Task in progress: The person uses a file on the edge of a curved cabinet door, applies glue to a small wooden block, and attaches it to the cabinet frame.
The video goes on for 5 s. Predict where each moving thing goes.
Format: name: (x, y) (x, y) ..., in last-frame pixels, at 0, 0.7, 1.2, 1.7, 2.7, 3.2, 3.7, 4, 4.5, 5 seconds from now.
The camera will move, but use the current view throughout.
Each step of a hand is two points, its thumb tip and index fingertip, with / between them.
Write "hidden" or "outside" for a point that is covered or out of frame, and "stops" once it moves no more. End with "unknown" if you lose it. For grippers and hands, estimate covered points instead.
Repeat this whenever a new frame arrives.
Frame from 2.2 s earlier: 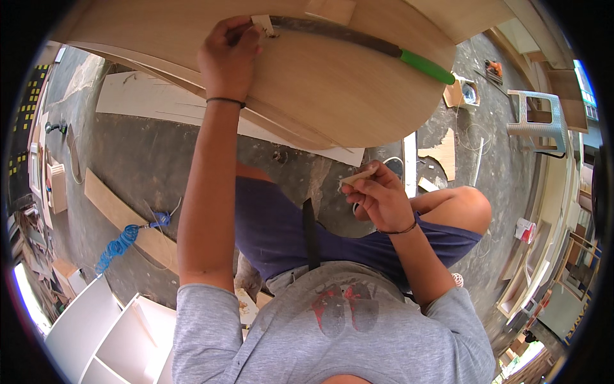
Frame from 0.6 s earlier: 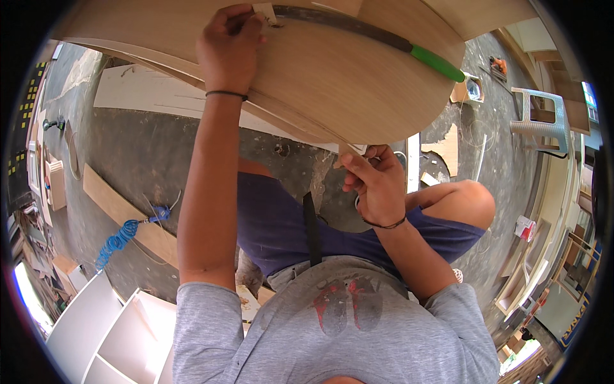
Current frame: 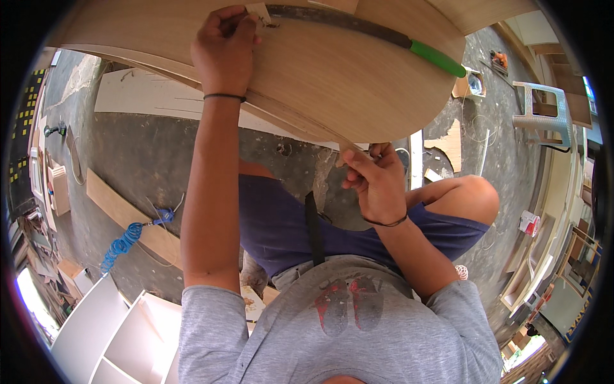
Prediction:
jagged wood veneer scrap: (259, 13) (259, 14) (257, 15) (260, 16) (337, 110) (354, 153) (346, 150) (345, 147) (344, 147) (344, 158)
small triangular veneer piece: (346, 154) (348, 155) (349, 179) (347, 194) hidden hidden hidden hidden hidden hidden
left hand: (253, 17)/(246, 12) (253, 17)/(246, 12) (251, 19)/(244, 15) (251, 23)/(248, 17) (319, 131)/(327, 135) (340, 165)/(333, 162) (341, 160)/(335, 162) (339, 155)/(334, 160) (338, 152)/(333, 158) (334, 158)/(333, 156)
right hand: (351, 151)/(372, 149) (351, 153)/(372, 149) (357, 179)/(353, 172) (359, 191)/(354, 186) (366, 186)/(366, 179) (373, 170)/(371, 149) (361, 155)/(356, 153) (359, 151)/(357, 157) (358, 150)/(359, 163) (352, 168)/(352, 170)

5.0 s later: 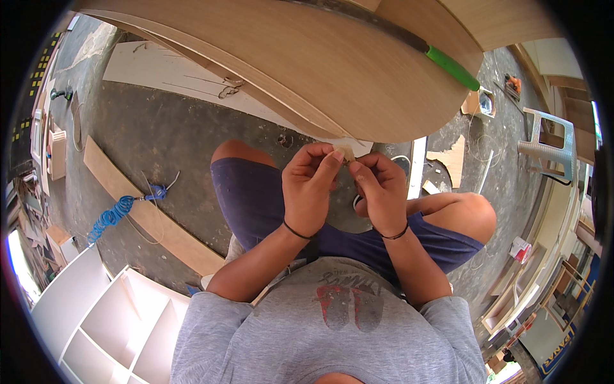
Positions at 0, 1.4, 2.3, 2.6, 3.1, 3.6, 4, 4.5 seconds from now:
left hand: (336, 152)/(335, 151) (327, 146)/(329, 141) (337, 155)/(342, 151) (343, 155)/(341, 150) (337, 153)/(339, 147) (335, 150)/(338, 148) (328, 143)/(332, 146) (329, 138)/(335, 145)
right hand: (352, 166)/(352, 167) (343, 192)/(346, 192) (358, 169)/(356, 155) (364, 171)/(364, 160) (363, 163)/(369, 159) (352, 157)/(359, 153) (346, 157)/(353, 149) (348, 158)/(349, 148)

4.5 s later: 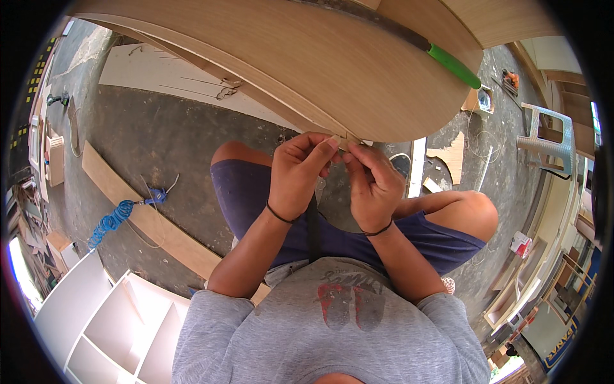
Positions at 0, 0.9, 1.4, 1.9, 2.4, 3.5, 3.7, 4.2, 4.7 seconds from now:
left hand: (331, 139)/(337, 146) (335, 137)/(339, 149) (335, 138)/(336, 148) (340, 132)/(333, 124) (333, 132)/(332, 124) (338, 126)/(333, 116) (337, 127)/(334, 114) (335, 134)/(334, 136) (339, 138)/(343, 148)
right hand: (350, 158)/(352, 149) (360, 148)/(352, 157) (358, 147)/(356, 159) (358, 143)/(353, 157) (356, 143)/(349, 155) (358, 135)/(349, 141) (360, 140)/(355, 150) (359, 142)/(357, 154) (355, 141)/(353, 154)

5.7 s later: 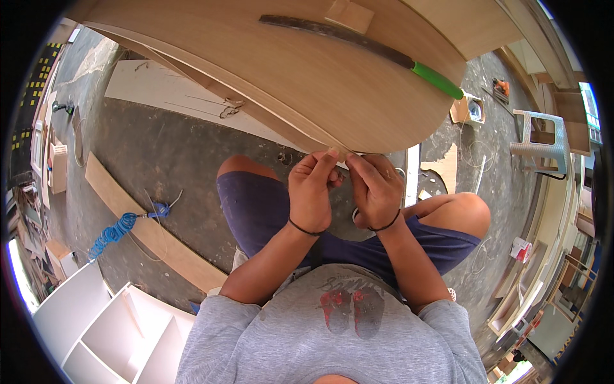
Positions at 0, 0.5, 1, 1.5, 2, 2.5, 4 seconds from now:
jagged wood veneer scrap: (339, 155) (338, 154) (338, 154) (340, 157) (385, 184) hidden hidden
left hand: (331, 153)/(333, 160) (332, 154)/(336, 162) (334, 157)/(337, 162) (337, 160)/(335, 168) (382, 191)/(381, 193) (467, 225)/(455, 220) outside/(437, 382)
right hand: (355, 166)/(353, 156) (356, 168)/(351, 154) (358, 170)/(351, 153) (382, 162)/(380, 146) (378, 131)/(373, 116) (363, 134)/(357, 125) outside

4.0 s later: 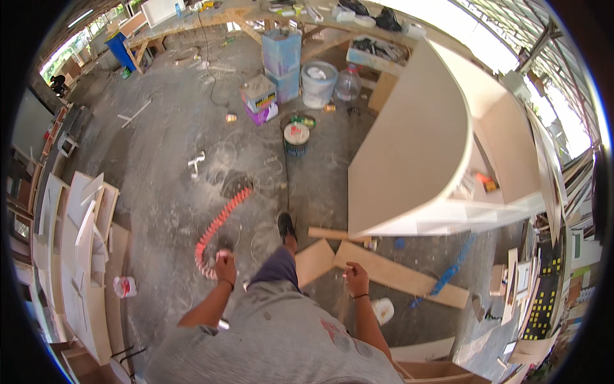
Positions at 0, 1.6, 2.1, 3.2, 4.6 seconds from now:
jagged wood veneer scrap: hidden (248, 141) (249, 126) (268, 338) (383, 381)
small white glue bottle: hidden hidden (282, 45) hidden (345, 371)
left hand: (231, 256)/(229, 257) (258, 132)/(265, 133) (251, 125)/(252, 128) (271, 337)/(268, 333) (385, 379)/(382, 379)
right hand: (347, 270)/(347, 266) (329, 34)/(334, 32) (275, 61)/(274, 59) (293, 295)/(286, 322) (345, 368)/(346, 373)

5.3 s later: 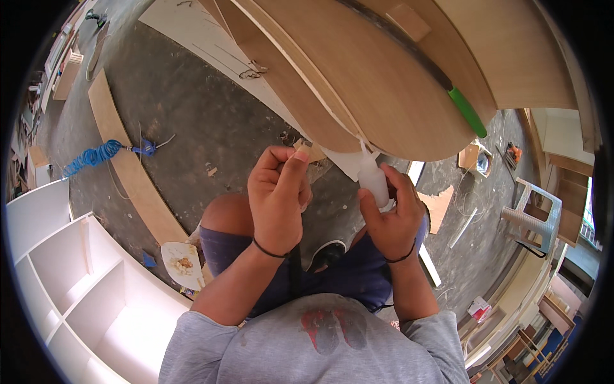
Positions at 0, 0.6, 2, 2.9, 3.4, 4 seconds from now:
jagged wood veneer scrap: (309, 151) (304, 147) (300, 148) (292, 133) (329, 182) (328, 201)
small white glue bottle: (373, 180) (375, 177) (378, 176) (348, 212) (348, 229) (338, 240)
left hand: (297, 151)/(295, 161) (293, 147)/(293, 157) (289, 148)/(289, 158) (280, 142)/(286, 145) (318, 187)/(326, 188) (318, 205)/(324, 206)
right hand: (364, 191)/(384, 167) (368, 187)/(386, 162) (373, 186)/(386, 156) (348, 226)/(355, 199) (350, 238)/(354, 212) (342, 244)/(333, 220)

